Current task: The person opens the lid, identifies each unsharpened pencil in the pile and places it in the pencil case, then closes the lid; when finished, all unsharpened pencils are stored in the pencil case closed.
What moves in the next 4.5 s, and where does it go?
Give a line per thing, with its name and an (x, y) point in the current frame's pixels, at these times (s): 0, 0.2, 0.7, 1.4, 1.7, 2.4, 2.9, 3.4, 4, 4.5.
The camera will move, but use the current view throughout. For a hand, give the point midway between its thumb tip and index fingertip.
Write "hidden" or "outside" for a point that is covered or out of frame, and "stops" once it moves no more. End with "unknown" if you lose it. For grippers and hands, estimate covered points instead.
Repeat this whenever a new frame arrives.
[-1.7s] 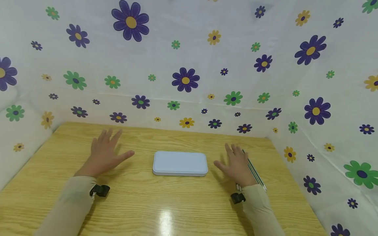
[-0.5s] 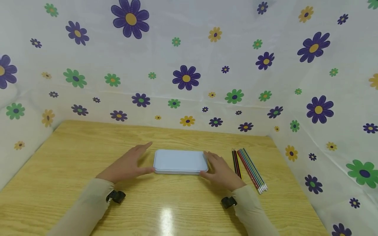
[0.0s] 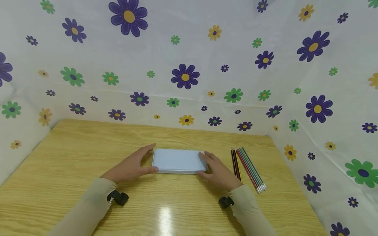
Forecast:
light blue pencil case: (180, 161) (179, 161) (176, 163) (174, 164) (174, 164) (171, 164) stops
left hand: (159, 155) (159, 156) (159, 160) (157, 161) (157, 162) (158, 161) (158, 162) stops
right hand: (199, 161) (199, 161) (197, 164) (193, 165) (189, 164) (188, 166) stops

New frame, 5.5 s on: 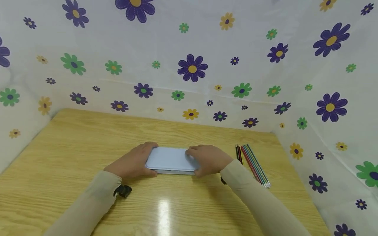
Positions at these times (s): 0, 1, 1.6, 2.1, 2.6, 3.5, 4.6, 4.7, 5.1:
left hand: (161, 158) (160, 155) (158, 152) (157, 149) (158, 149) unknown
right hand: (192, 162) (200, 153) (204, 138) (205, 132) (206, 131) (202, 140) (228, 148) (236, 153) (251, 171)

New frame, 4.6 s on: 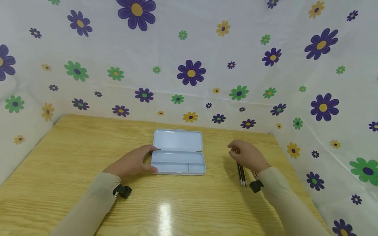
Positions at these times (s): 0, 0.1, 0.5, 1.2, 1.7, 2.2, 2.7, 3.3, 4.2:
red pencil: (251, 167) (251, 167) (251, 167) (250, 169) (250, 167) (251, 166) (250, 161) (236, 155) (210, 154)
right hand: (227, 149) (235, 153) (250, 171) (251, 176) (251, 176) (256, 175) (255, 166) (245, 161) (224, 158)

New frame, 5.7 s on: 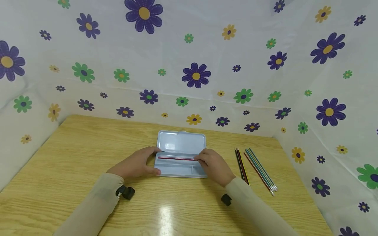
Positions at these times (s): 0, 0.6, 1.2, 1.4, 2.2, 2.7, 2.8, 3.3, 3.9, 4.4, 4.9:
right hand: (197, 160) (195, 160) (195, 161) (195, 162) (195, 162) (196, 161) (198, 160) (231, 160) (259, 179) stops

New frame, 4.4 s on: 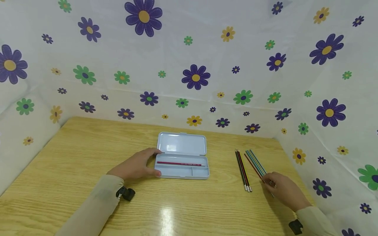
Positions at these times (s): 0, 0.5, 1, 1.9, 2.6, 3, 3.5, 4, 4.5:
red pencil: (259, 174) (259, 175) (255, 173) (254, 174) (255, 174) (254, 164) (232, 155) (204, 153) (183, 158)
right hand: (260, 183) (258, 183) (256, 179) (256, 180) (258, 181) (258, 172) (239, 162) (214, 159) (195, 160)

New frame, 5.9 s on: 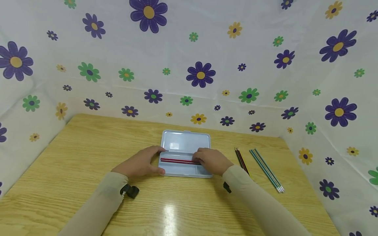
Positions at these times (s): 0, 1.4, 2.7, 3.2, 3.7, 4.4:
teal pencil: (264, 171) (264, 171) (259, 170) (259, 169) (259, 170) (255, 159)
right hand: (195, 160) (261, 170) (263, 179) (262, 178) (263, 178) (262, 171)

